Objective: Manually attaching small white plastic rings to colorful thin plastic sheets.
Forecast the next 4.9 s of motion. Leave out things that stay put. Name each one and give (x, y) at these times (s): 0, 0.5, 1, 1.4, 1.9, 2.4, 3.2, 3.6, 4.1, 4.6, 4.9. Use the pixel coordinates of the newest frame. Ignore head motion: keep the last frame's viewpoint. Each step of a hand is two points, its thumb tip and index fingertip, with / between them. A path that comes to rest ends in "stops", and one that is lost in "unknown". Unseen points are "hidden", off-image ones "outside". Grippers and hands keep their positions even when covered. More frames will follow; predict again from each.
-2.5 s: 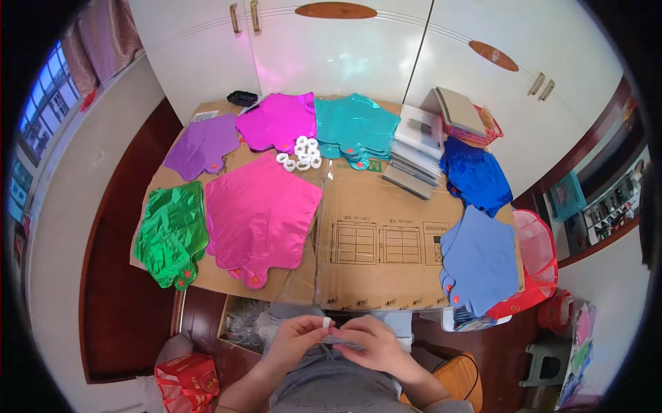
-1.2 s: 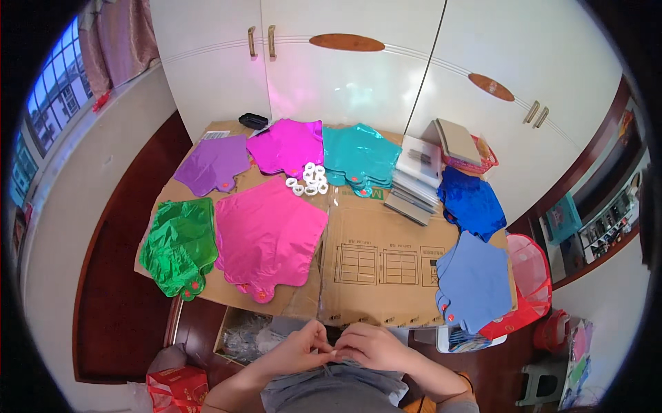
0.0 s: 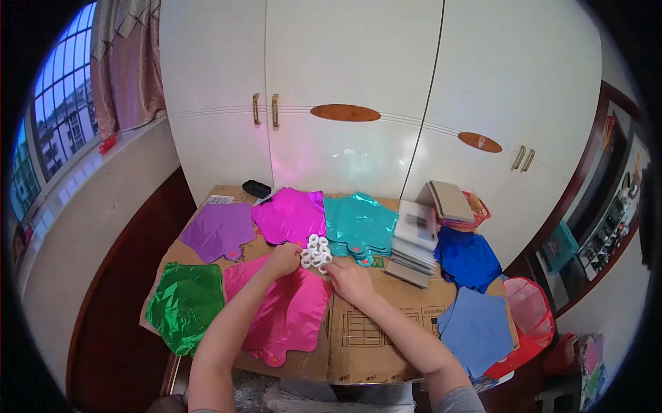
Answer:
bundle of white strings: (305, 403) (305, 403) (305, 403) (297, 412) (299, 407) (307, 408) (330, 410) (307, 410) outside stops
white string coil: hidden hidden hidden hidden hidden hidden (351, 402) (431, 407) (281, 410) (290, 403) (298, 412)
left hand: (296, 253)/(299, 251) (326, 308)/(336, 281) unknown
right hand: (333, 273)/(328, 267) (390, 329)/(365, 314) unknown

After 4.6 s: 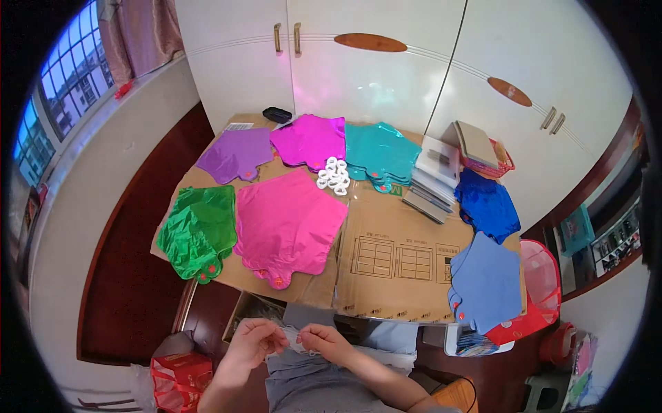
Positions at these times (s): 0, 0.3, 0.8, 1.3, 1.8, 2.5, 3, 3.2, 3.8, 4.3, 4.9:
bundle of white strings: (346, 349) (346, 349) (346, 349) (346, 349) (356, 349) (315, 350) (327, 349) (376, 344) stops
white string coil: (291, 330) (298, 342) (279, 340) (280, 350) (274, 340) (132, 196) (168, 214) (231, 269) (336, 332) (319, 347) (321, 343)
left hand: (271, 325)/(280, 332) (290, 339)/(296, 334) (282, 349)/(286, 349) (276, 348)/(278, 349) (272, 344)/(277, 344) (58, 115)/(69, 93) (67, 142)/(71, 152) (298, 378)/(304, 372) (335, 337)/(338, 332) (319, 351)/(328, 347) (321, 348)/(328, 344)
right hand: (303, 335)/(296, 340) (310, 353)/(306, 350) (294, 353)/(291, 350) (293, 355)/(292, 352) (290, 355)/(288, 351) (307, 351)/(304, 348) (332, 364)/(330, 348) (339, 377)/(343, 341) (338, 359)/(334, 353) (334, 356)/(332, 352) (332, 360)/(330, 359)

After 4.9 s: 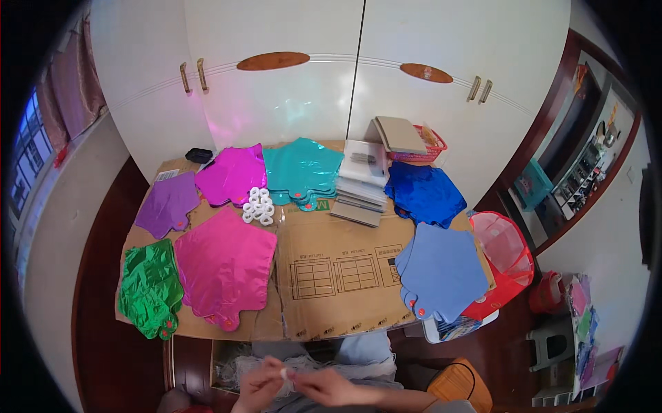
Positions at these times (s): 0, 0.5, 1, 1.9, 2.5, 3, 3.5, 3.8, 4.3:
white string coil: (284, 374) (277, 389) (287, 393) (272, 372) (272, 367) (284, 366) (296, 359) (295, 359) (289, 349)
left hand: (285, 378)/(290, 373) (273, 393)/(282, 389) (281, 398)/(289, 395) (264, 376)/(266, 374) (269, 375)/(276, 371) (285, 377)/(291, 370) (291, 367)/(298, 358) (295, 366)/(301, 357) (289, 357)/(295, 348)
right hand: (300, 387)/(299, 386) (296, 385)/(293, 383) (297, 385)/(294, 381) (283, 382)/(280, 378) (288, 390)/(284, 388) (297, 383)/(294, 380) (307, 370)/(302, 364) (302, 355)/(298, 350) (306, 358)/(299, 350)

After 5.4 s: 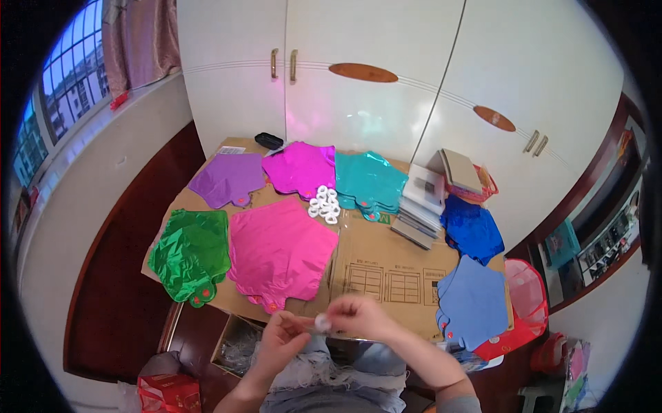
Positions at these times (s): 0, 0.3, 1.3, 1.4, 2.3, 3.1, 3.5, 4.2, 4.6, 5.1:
bundle of white strings: (326, 374) (326, 374) (304, 371) (292, 369) (316, 372) (321, 373) (322, 372) (325, 372) (327, 373) (335, 374)
white string coil: (323, 323) (356, 215) (345, 212) stops
left hand: (307, 336)/(296, 323) (281, 335)/(279, 329) (260, 367)/(258, 358) (221, 351)/(223, 345) (300, 371)/(299, 366) (308, 375)/(305, 373) (308, 374)/(305, 371) (323, 376)/(322, 369) (296, 368)/(295, 365) (235, 351)/(233, 346)
right hand: (330, 321)/(326, 318) (359, 214)/(358, 214) (350, 379)/(348, 362) (361, 380)/(358, 369) (331, 375)/(333, 372) (336, 375)/(337, 372) (337, 373)/(338, 370) (333, 372)/(333, 368) (364, 379)/(364, 379) (490, 364)/(488, 366)

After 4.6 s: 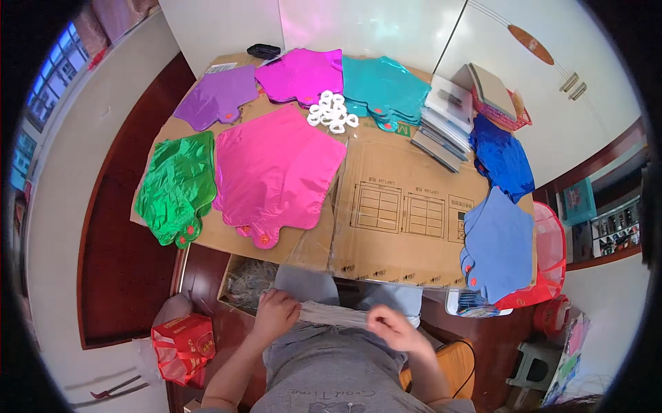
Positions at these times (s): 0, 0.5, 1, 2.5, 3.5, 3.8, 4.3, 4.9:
white string coil: hidden (445, 327) (239, 316) (283, 311) (267, 309) (257, 309) (160, 230) (184, 280)
left hand: (298, 308)/(296, 305) (232, 292)/(230, 286) (214, 314)/(214, 325) (282, 315)/(289, 311) (265, 303)/(266, 306) (247, 310)/(252, 315) (27, 179)/(29, 164) (133, 320)/(121, 282)
right hand: (371, 328)/(371, 326) (508, 324)/(506, 326) (451, 324)/(453, 321) (290, 325)/(286, 324) (280, 326)/(277, 321) (287, 320)/(283, 314) (313, 313)/(312, 307) (332, 326)/(334, 308)

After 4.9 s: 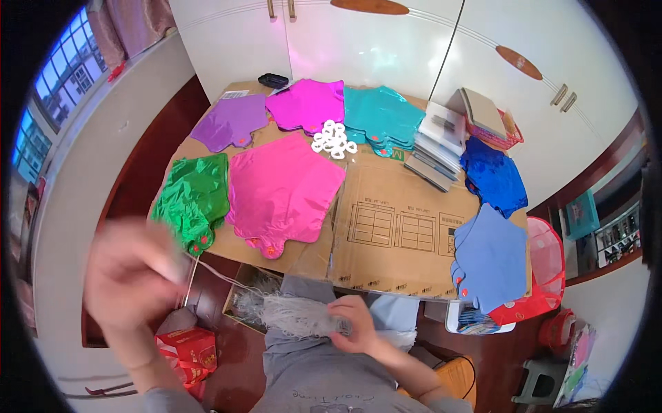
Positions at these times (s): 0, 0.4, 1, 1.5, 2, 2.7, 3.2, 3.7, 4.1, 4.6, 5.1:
bundle of white strings: (316, 318) (324, 318) (343, 317) (343, 317) (343, 317) (343, 317) (343, 317) (343, 317) (343, 317) hidden hidden
white string coil: (202, 264) (335, 321) (343, 323) (324, 315) (333, 337) (338, 315) (328, 308) (326, 334) (333, 308) hidden hidden
left hand: (157, 291)/(149, 263) (326, 329)/(322, 323) (332, 327)/(346, 319) (321, 326)/(332, 317) (327, 339)/(337, 335) (329, 331)/(340, 322) (326, 320)/(337, 319) (322, 333)/(335, 331) (328, 319)/(339, 313) (326, 327)/(338, 325) (339, 325)/(344, 318)
right hand: (327, 333)/(329, 316) (327, 320)/(327, 305) (348, 333)/(345, 329) (335, 343)/(330, 343) (344, 336)/(337, 333) (345, 336)/(341, 334) (342, 332)/(338, 329) (343, 330)/(339, 325) (341, 333)/(337, 326) (345, 321)/(343, 314) (349, 317)/(351, 313)

